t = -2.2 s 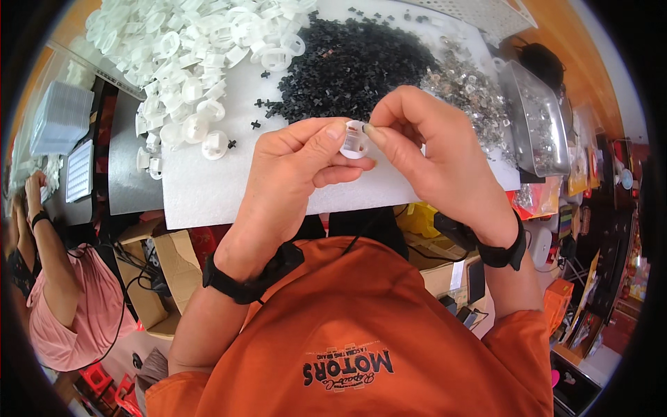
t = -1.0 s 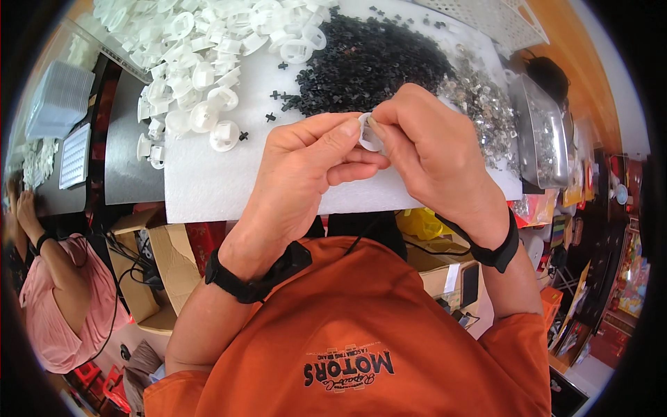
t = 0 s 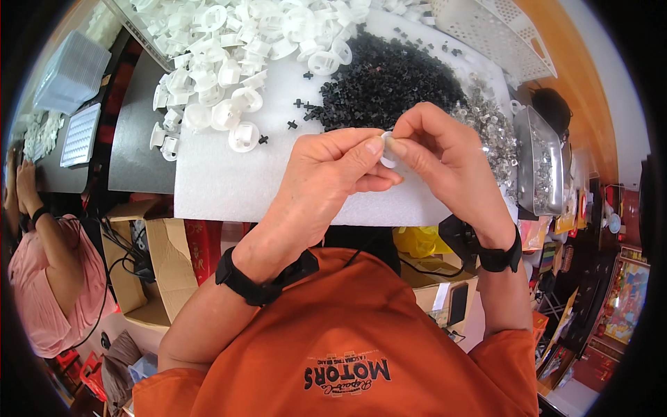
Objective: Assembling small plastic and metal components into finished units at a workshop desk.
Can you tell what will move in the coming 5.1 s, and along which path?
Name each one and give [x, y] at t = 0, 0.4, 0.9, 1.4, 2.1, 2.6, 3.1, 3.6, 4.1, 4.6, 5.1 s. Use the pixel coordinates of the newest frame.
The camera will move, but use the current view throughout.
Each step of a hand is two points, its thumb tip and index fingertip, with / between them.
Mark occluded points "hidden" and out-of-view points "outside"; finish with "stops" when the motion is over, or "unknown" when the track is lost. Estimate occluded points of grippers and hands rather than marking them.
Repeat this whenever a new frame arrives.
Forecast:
white round plastic housing: [388, 150] [388, 153] [389, 157] [385, 162] [387, 166] [391, 172] stops
small black cross-shaped piece: hidden hidden hidden [384, 155] [381, 160] [391, 166] [389, 167] [388, 168] [386, 170] [390, 161] [391, 162]
left hand: [378, 138]/[394, 138] [378, 144]/[391, 140] [379, 148]/[390, 142] [379, 147]/[391, 150] [387, 166]/[397, 155] [387, 166]/[399, 160] [384, 169]/[390, 172] [381, 166]/[398, 162] [376, 165]/[395, 160] [376, 156]/[395, 154] [380, 155]/[395, 164]
right hand: [396, 145]/[405, 145] [393, 147]/[401, 145] [393, 145]/[403, 151] [398, 161]/[407, 171] [400, 159]/[405, 169] [406, 166]/[411, 180] [398, 170]/[404, 181] [404, 162]/[408, 179] [403, 161]/[405, 181] [411, 169]/[414, 163] [408, 175]/[416, 167]

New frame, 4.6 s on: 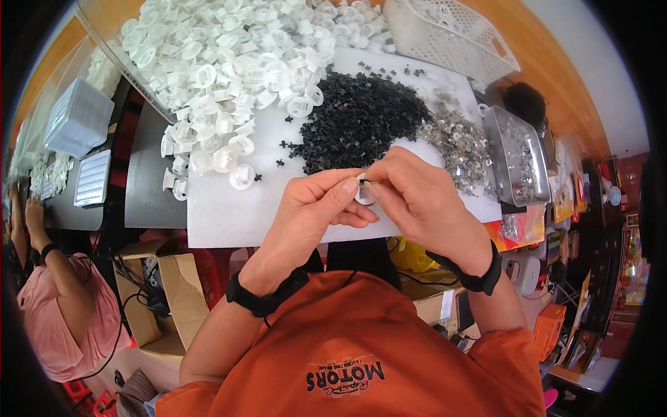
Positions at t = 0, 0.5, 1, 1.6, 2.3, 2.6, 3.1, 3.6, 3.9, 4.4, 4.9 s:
left hand: [351, 179]/[369, 176] [354, 178]/[371, 184] [354, 177]/[370, 185] [355, 173]/[368, 195] [353, 164]/[367, 187] [355, 165]/[368, 183] [356, 165]/[371, 182] [360, 164]/[373, 181] [357, 163]/[372, 178] [357, 166]/[372, 176] [359, 169]/[370, 173]

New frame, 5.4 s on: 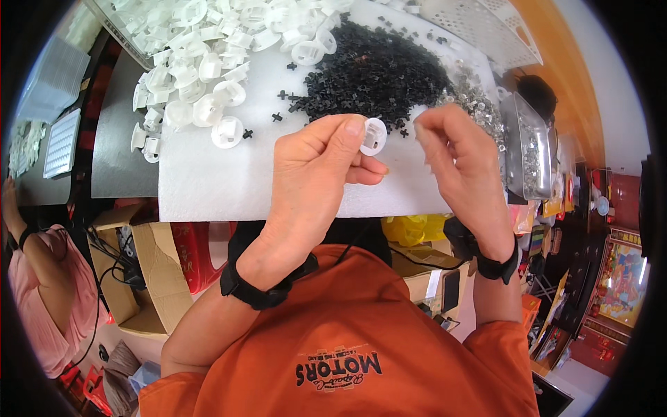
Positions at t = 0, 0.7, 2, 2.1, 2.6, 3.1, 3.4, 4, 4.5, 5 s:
white round plastic housing: [372, 137] [337, 114] [390, 152] [392, 150] [392, 147] [389, 153] [386, 153] [388, 162] [388, 168] [388, 174]
small black cross-shaped piece: [403, 132] hidden [392, 140] [392, 139] hidden hidden hidden hidden [385, 160] [385, 166]
left hand: [358, 119]/[374, 125] [297, 102]/[333, 97] [372, 125]/[390, 146] [375, 123]/[393, 145] [380, 125]/[395, 142] [383, 133]/[394, 141] [383, 133]/[396, 141] [381, 141]/[395, 150] [383, 160]/[394, 154] [386, 164]/[396, 159]
right hand: [431, 131]/[433, 128] [351, 199]/[359, 187] [405, 143]/[412, 142] [405, 141]/[411, 138] [403, 143]/[411, 140] [401, 142]/[409, 140] [399, 141]/[402, 140] [396, 146]/[404, 156] [403, 165]/[408, 178] [403, 173]/[407, 182]

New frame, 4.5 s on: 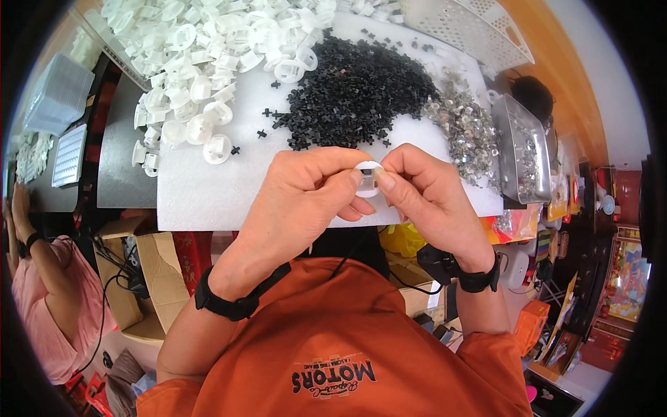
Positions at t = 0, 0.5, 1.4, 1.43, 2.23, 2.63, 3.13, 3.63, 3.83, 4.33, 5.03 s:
white round plastic housing: [367, 179] [368, 185] [382, 186] [383, 184] [371, 150] [365, 147] [363, 146] [362, 148] stops
small black cross-shaped piece: [367, 172] [369, 178] [380, 177] [381, 175] hidden hidden hidden hidden hidden hidden hidden
left hand: [360, 172]/[373, 165] [364, 175]/[376, 170] [373, 177]/[388, 168] [371, 173]/[388, 164] [367, 160]/[377, 138] [362, 158]/[370, 137] [364, 159]/[370, 136] [362, 160]/[370, 138] [363, 162]/[371, 139] stops
right hand: [382, 176]/[388, 188] [382, 183]/[388, 192] [402, 183]/[399, 197] [401, 179]/[399, 194] [381, 159]/[390, 157] [378, 155]/[383, 154] [375, 156]/[380, 155] [376, 155]/[377, 155] [374, 157]/[376, 158] [376, 162]/[382, 161] [374, 163]/[378, 162]

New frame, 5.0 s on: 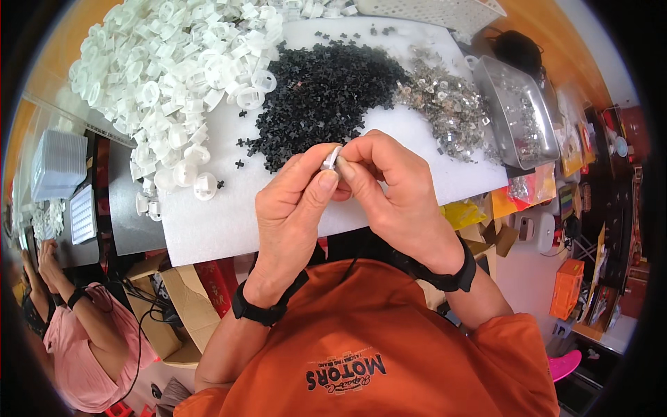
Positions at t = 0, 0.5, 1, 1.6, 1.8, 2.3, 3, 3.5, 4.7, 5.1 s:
white round plastic housing: [331, 160] [332, 160] [332, 161] [331, 158] [331, 159] [334, 161] [336, 175] [332, 171] hidden hidden
left hand: [331, 172]/[339, 148] [331, 173]/[339, 149] [329, 172]/[340, 149] [326, 167]/[340, 146] [326, 168]/[339, 147] [329, 171]/[341, 150] [330, 169]/[348, 166] [322, 167]/[346, 155] [368, 203]/[379, 185] [328, 183]/[344, 173]
right hand: [348, 167]/[351, 165] [346, 169]/[352, 168] [347, 170]/[353, 171] [346, 169]/[352, 166] [346, 167]/[354, 165] [349, 170]/[354, 168] [347, 172]/[358, 182] [342, 171]/[361, 180] [280, 81]/[289, 79] [278, 83]/[285, 82]

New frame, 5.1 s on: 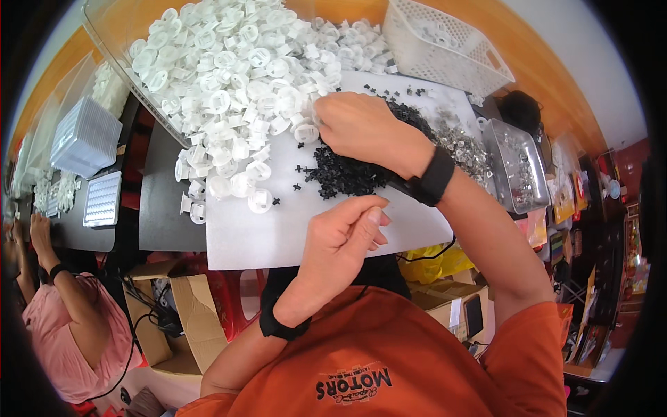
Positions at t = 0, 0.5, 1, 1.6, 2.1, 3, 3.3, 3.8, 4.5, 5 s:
white round plastic housing: [314, 113] [355, 171] [384, 178] [401, 194] [395, 196] [393, 201] [392, 201] stops
small metal contact clip: hidden hidden hidden hidden hidden [424, 170] [426, 173] [420, 168] [393, 208] [392, 207]
left hand: [376, 213]/[385, 207] [329, 154]/[364, 170] [365, 166]/[387, 164] [389, 175]/[405, 189] [384, 180]/[398, 191] [382, 184]/[395, 195] stops
right hand: [332, 124]/[337, 125] [385, 191]/[381, 178] [425, 195]/[419, 179] [468, 204]/[465, 193] [458, 193]/[455, 179] [446, 179]/[440, 168] [440, 170]/[438, 165] [433, 170]/[435, 171] [410, 212]/[407, 209] [406, 207]/[406, 206]

